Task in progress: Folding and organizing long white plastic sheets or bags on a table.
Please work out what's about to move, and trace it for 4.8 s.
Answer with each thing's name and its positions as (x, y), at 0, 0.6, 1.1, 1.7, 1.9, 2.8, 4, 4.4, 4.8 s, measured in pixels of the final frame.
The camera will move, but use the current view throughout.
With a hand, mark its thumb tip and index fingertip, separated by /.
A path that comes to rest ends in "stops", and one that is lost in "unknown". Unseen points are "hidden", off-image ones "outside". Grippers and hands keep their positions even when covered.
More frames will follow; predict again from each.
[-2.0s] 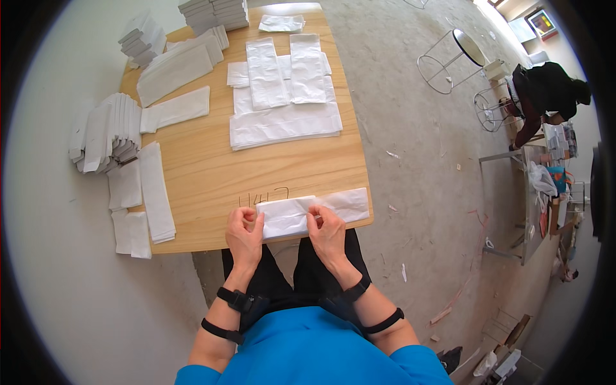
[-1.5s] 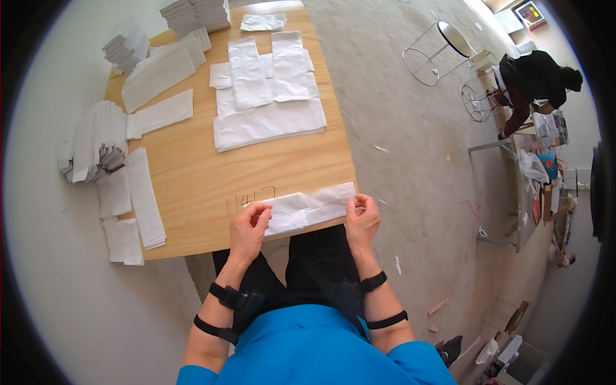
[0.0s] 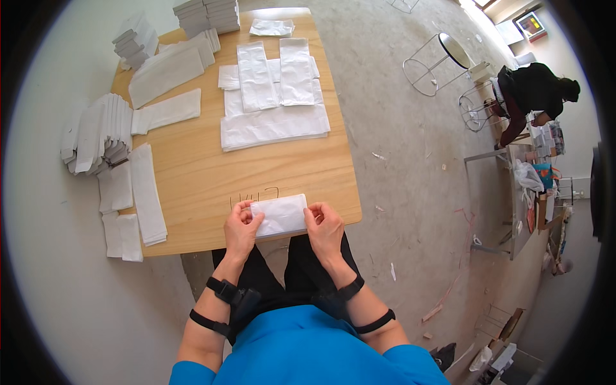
left hand: (261, 214)/(253, 204) (244, 211)/(237, 204) (253, 220)/(250, 221) (250, 220)/(249, 220) (248, 219)/(246, 219) (262, 236)/(255, 219) (286, 222)/(283, 214) stops
right hand: (307, 210)/(310, 211) (307, 207)/(311, 209) (309, 206)/(311, 206) (308, 207)/(311, 210) (309, 205)/(312, 211) (318, 214)/(319, 209) (314, 223)/(315, 222) (305, 239)/(305, 231) (305, 241)/(303, 228)

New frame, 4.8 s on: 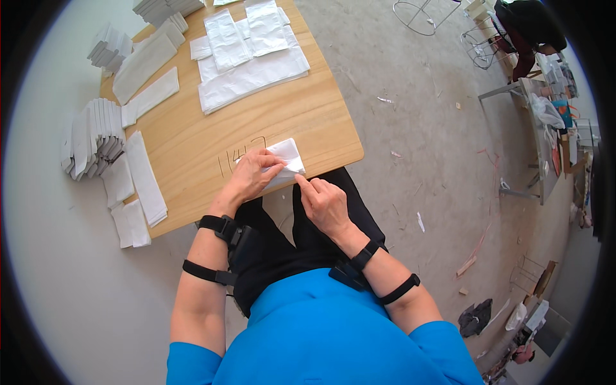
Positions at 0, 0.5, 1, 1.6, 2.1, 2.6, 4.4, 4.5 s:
right hand: (304, 191)/(299, 175) (304, 193)/(300, 176) (302, 192)/(298, 174) (301, 193)/(299, 171) (304, 194)/(299, 171) (300, 190)/(297, 167) (325, 197)/(327, 190) (323, 193)/(326, 187)

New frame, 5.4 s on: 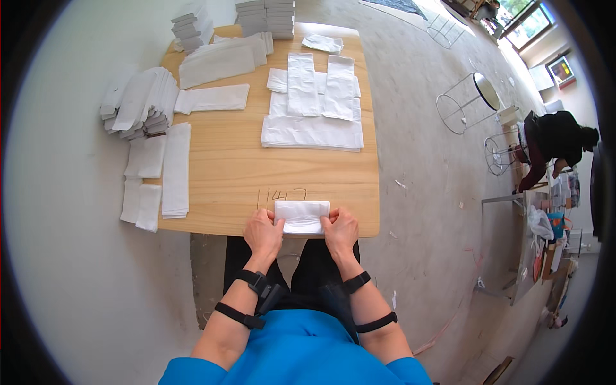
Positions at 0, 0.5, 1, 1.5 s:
folded white plastic bag: (302, 217) (305, 219) (296, 220) (276, 214)
left hand: (282, 221)/(271, 220) (295, 223)/(283, 219) (287, 220)/(290, 214) (261, 215)/(267, 208)
right hand: (325, 217)/(332, 218) (324, 218)/(331, 218) (321, 217)/(329, 213) (315, 212)/(292, 202)

